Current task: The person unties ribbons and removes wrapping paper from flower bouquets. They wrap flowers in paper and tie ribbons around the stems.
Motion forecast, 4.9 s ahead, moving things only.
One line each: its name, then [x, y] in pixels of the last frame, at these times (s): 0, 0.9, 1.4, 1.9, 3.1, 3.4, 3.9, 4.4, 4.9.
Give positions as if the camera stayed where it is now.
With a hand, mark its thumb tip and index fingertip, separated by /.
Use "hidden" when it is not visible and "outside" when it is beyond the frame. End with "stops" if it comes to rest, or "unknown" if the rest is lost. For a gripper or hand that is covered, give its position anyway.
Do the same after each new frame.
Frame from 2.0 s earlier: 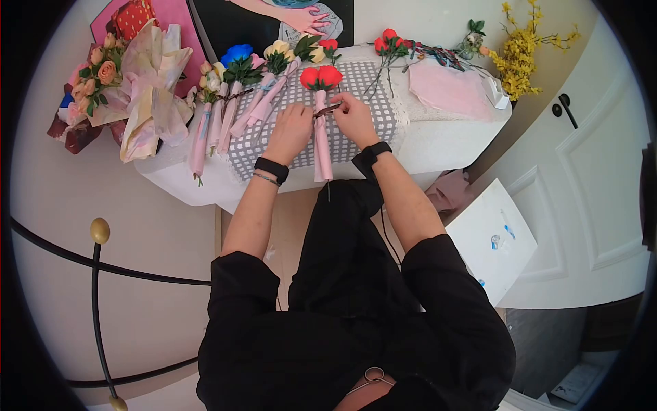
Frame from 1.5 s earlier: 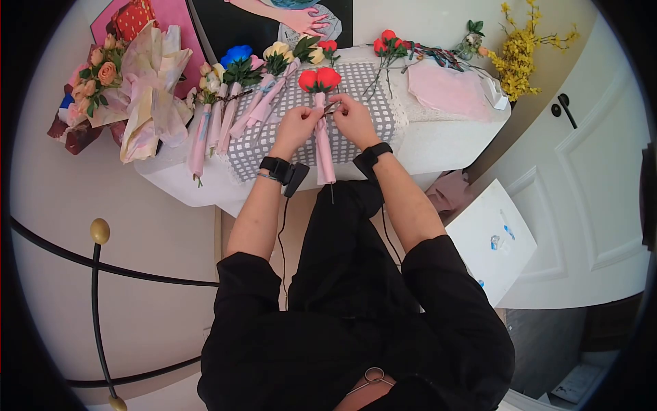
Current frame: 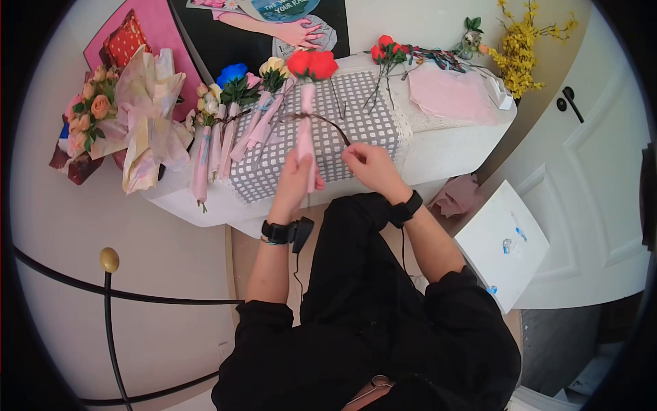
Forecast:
red rose bouquet wrapped in pink paper: [306, 118] [288, 83] [321, 67] [320, 66] [311, 86] stops
dark brown ribbon: [309, 115] [292, 79] [328, 67] [326, 67] stops
bunch of red roses: [383, 68] [383, 68] [383, 64] [385, 71] [390, 53] [368, 51] [330, 82] [303, 97] [323, 90]
left hand: [310, 155]/[313, 155] [288, 116]/[291, 121] [326, 90]/[319, 85] [321, 108]/[315, 97] [352, 109]/[344, 101] [351, 73]/[359, 80] [339, 89]/[345, 93] [313, 106]/[320, 111] [331, 110]/[334, 109]
right hand: [346, 154]/[348, 156] [339, 103]/[345, 102] [375, 89]/[383, 91] [372, 81]/[386, 83] [379, 69]/[388, 73] [361, 77]/[372, 78] [348, 114]/[351, 101] [377, 95]/[377, 96] [338, 106]/[332, 104]

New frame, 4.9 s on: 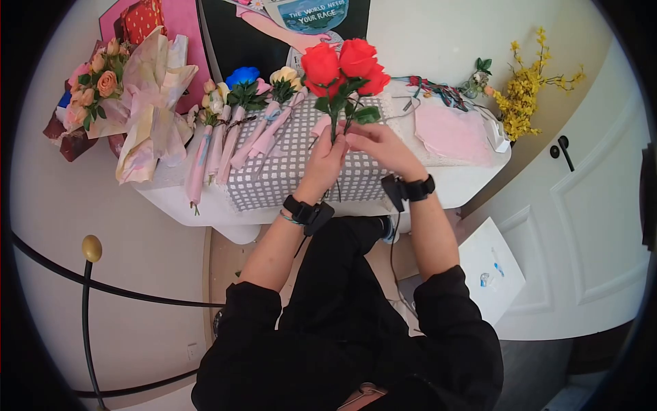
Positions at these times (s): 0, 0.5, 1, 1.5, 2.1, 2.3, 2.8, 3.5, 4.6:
bunch of red roses: [338, 113] [373, 82] [378, 85] [381, 86] [388, 84] [386, 83] [373, 86] [384, 84] [401, 81]
left hand: [344, 136]/[346, 135] [372, 108]/[371, 91] [374, 115]/[367, 95] [377, 121]/[368, 99] [373, 112]/[373, 108] [370, 107]/[371, 104] [365, 105]/[364, 102] [366, 105]/[369, 100] [383, 126]/[378, 124]
right hand: [352, 134]/[345, 130] [362, 101]/[359, 92] [357, 99]/[358, 95] [358, 96]/[355, 87] [374, 97]/[356, 79] [372, 93]/[360, 78] [374, 83]/[363, 79] [372, 88]/[362, 80] [373, 78]/[372, 74]

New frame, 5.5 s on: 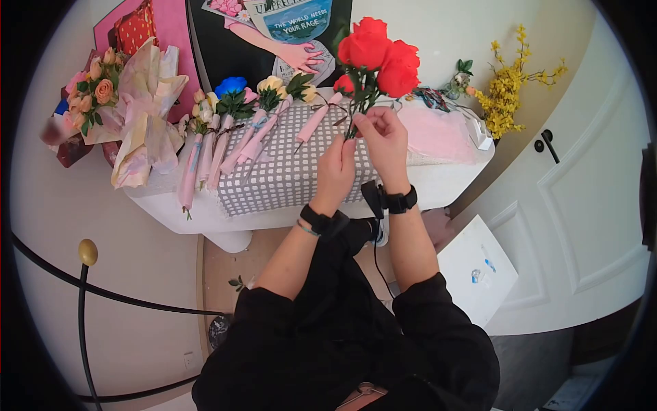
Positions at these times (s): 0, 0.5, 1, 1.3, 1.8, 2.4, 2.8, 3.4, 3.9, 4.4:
bunch of red roses: [361, 101] [339, 135] [334, 149] [331, 150] [324, 153] [325, 154] [331, 156] stops
left hand: [350, 141]/[350, 152] [332, 182]/[335, 188] [332, 195]/[339, 203] [333, 196]/[340, 203] [324, 194]/[332, 200] [322, 195]/[332, 189] [326, 203]/[336, 198] [326, 205]/[331, 202] [327, 209]/[335, 205] [328, 208]/[336, 196]
right hand: [357, 118]/[364, 115] [344, 160]/[348, 161] [355, 174]/[350, 173] [354, 176]/[353, 173] [352, 178]/[351, 161] [358, 185]/[357, 174] [352, 185]/[352, 178] [357, 181]/[355, 174] [340, 191]/[340, 189] [352, 176]/[352, 177]

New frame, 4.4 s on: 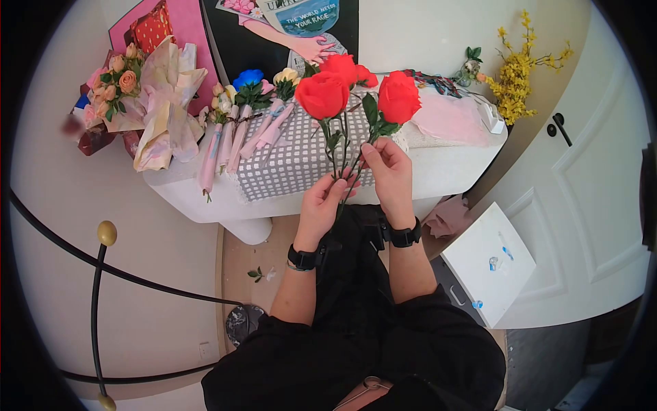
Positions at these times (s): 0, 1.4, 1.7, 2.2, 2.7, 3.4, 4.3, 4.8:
bunch of red roses: [349, 132] [352, 132] [354, 140] [346, 140] [346, 139] [329, 141] [353, 149] [338, 145]
left hand: [343, 181]/[351, 171] [346, 183]/[354, 182] [347, 186]/[356, 185] [344, 182]/[351, 177] [343, 184]/[351, 192] [332, 184]/[338, 188] [344, 190]/[350, 199] [331, 186]/[337, 197]
right hand: [364, 148]/[364, 150] [379, 145]/[364, 147] [378, 144]/[363, 148] [365, 151]/[351, 143] [359, 155]/[352, 153] [374, 153]/[364, 153] [373, 151]/[366, 153] [395, 141]/[389, 138]

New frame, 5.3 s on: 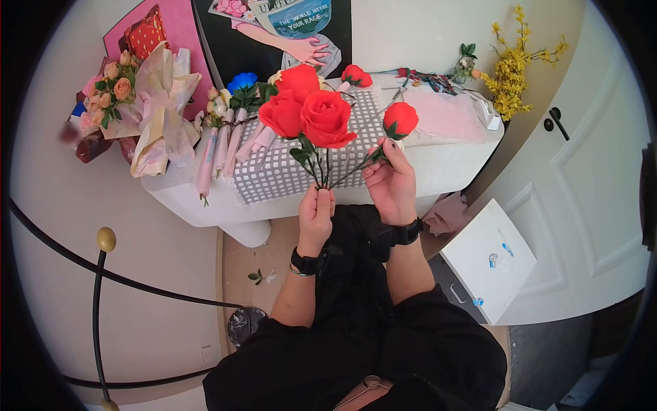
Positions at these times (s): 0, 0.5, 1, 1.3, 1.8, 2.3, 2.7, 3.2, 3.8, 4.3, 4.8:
bunch of red roses: [325, 149] [327, 149] [322, 151] [327, 158] [330, 152] [293, 141] [295, 139] [294, 140] [292, 143] [291, 142] [257, 146]
pink wrapping paper sheet: [443, 115] [443, 115] [443, 115] [443, 115] [443, 115] [443, 115] [448, 118] [449, 115] [442, 130] [475, 124] [404, 88]
left hand: [322, 189]/[332, 197] [323, 190]/[331, 199] [318, 189]/[327, 194] [322, 190]/[327, 192] [327, 188]/[328, 188] [303, 183]/[311, 189] [306, 181]/[314, 189] [306, 183]/[313, 190] [304, 186]/[312, 193] [302, 184]/[310, 193] [281, 181]/[291, 189]
right hand: [391, 142]/[383, 141] [388, 144]/[380, 142] [352, 177]/[346, 163] [343, 178]/[342, 173] [338, 180]/[338, 176] [413, 130]/[410, 127] [426, 127]/[424, 123] [445, 119]/[444, 122] [468, 147]/[467, 157] [493, 125]/[496, 121] [440, 122]/[442, 110]

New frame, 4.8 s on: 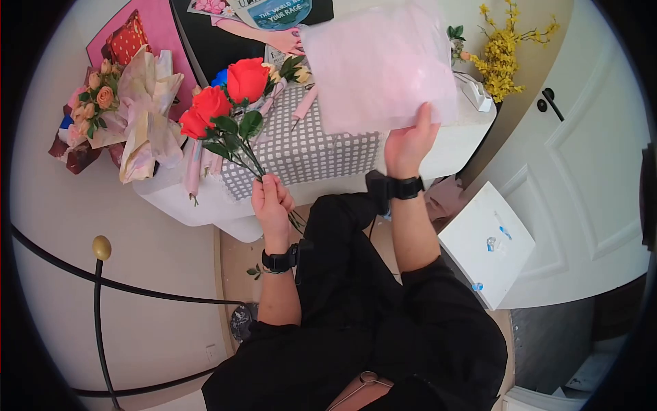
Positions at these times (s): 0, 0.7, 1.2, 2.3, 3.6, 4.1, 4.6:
bunch of red roses: [239, 142] [331, 109] [366, 125] [375, 132] [414, 148] [425, 159] [432, 163]
pink wrapping paper sheet: [380, 70] [307, 141] [312, 145] [317, 148] [331, 141] [345, 145] [350, 154]
left hand: [266, 175]/[276, 183] [322, 132]/[326, 143] [351, 151]/[348, 161] [354, 158]/[353, 170] [334, 192]/[332, 187] [295, 188]/[311, 191] [329, 210]/[330, 209]
right hand: [426, 105]/[428, 92] [323, 190]/[320, 183] [372, 149]/[354, 144] [385, 153]/[364, 146] [401, 140]/[382, 131] [414, 145]/[396, 134] [422, 151]/[401, 136]

